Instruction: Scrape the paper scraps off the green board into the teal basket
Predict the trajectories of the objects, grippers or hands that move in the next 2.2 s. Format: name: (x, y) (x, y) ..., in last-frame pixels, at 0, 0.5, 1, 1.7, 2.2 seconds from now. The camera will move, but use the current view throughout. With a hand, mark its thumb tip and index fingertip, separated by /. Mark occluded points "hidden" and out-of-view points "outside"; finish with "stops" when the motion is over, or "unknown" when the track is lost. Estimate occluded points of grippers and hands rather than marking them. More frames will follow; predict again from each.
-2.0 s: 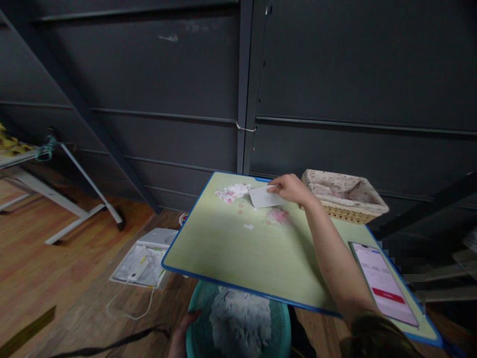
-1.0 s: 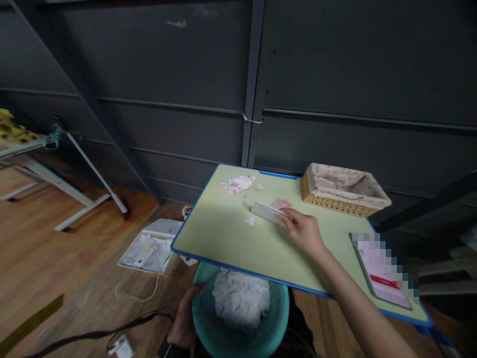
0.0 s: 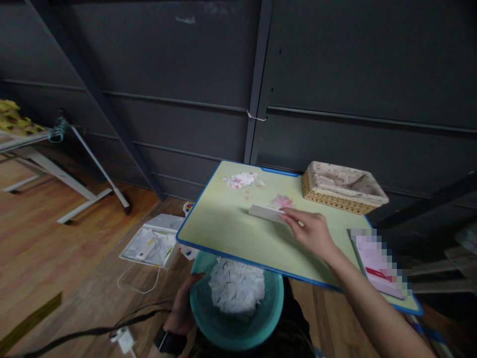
white scraper card: (266, 214) (273, 179) (286, 183) (261, 223) (253, 262)
right hand: (283, 226)/(274, 223) (282, 175)/(278, 174) (293, 177)/(289, 177) (277, 223)/(269, 221) (275, 261)/(264, 261)

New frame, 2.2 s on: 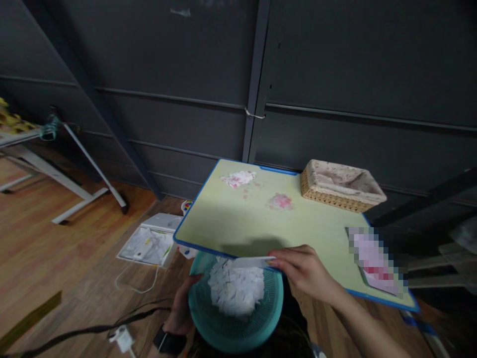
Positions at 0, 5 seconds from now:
white scraper card: (251, 263) (240, 233)
right hand: (273, 262)/(263, 261) (263, 226)/(247, 234)

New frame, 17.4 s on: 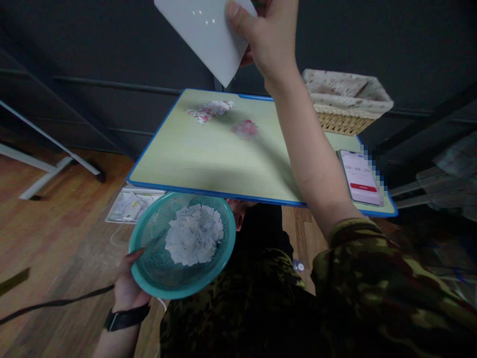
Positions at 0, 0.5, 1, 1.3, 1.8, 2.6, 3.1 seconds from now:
white scraper card: hidden (229, 78) (226, 101) (230, 93) (227, 105) (226, 102) (230, 104)
teal plastic basket: (183, 244) (194, 253) (200, 253) (202, 247) (207, 259) (211, 254) (213, 250)
left hand: (145, 255)/(145, 248) (159, 255)/(157, 251) (163, 253)/(163, 252) (166, 251)/(164, 250) (166, 262)/(175, 255) (172, 252)/(180, 249) (176, 248)/(176, 250)

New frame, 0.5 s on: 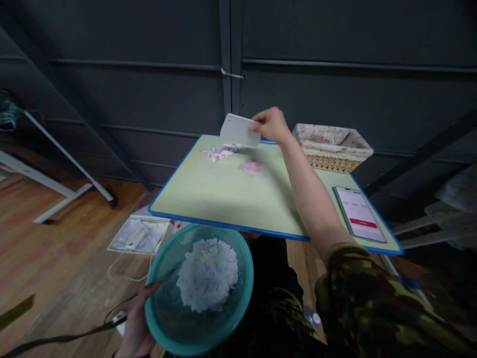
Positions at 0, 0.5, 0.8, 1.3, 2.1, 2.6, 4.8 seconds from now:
white scraper card: (240, 130) (237, 145) (240, 140) (237, 148) (237, 146) (240, 148) (246, 153)
teal plastic basket: (200, 287) (205, 288) (207, 281) (212, 297) (217, 290) (219, 285) (219, 284)
left hand: (165, 287)/(164, 283) (169, 286)/(169, 284) (171, 284)/(170, 282) (171, 296)/(180, 290) (178, 285)/(185, 282) (183, 280)/(182, 283) (183, 279)/(186, 281)
right hand: (250, 127)/(251, 125) (245, 141)/(243, 144) (248, 138)/(243, 136) (248, 142)/(242, 141) stops

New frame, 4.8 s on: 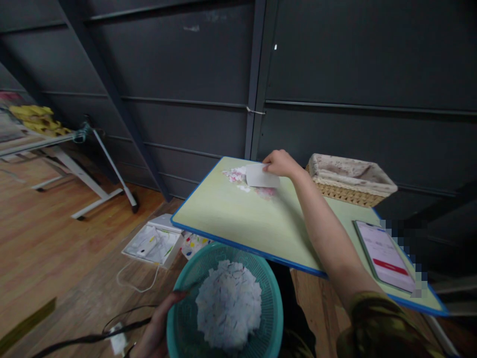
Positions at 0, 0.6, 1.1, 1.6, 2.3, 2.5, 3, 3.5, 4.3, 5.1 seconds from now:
white scraper card: (262, 176) (258, 180) (259, 176) (253, 183) (243, 193) (244, 196) (235, 248) (227, 245) (366, 186) (260, 172)
teal plastic basket: (225, 307) (225, 308) (222, 303) (221, 301) (221, 297) (222, 295) (221, 289) (217, 287) (218, 290) (224, 298)
small white paper scraps: (244, 188) (242, 192) (239, 193) (239, 193) (234, 203) (222, 222) (222, 222) hidden hidden hidden
left hand: (191, 293)/(193, 296) (190, 293)/(191, 297) (186, 290)/(187, 293) (185, 289)/(187, 287) (191, 281)/(197, 275) (190, 280)/(197, 272) (189, 277)/(196, 268) (187, 273)/(193, 266) (189, 279)/(193, 257) (188, 288)/(194, 283)

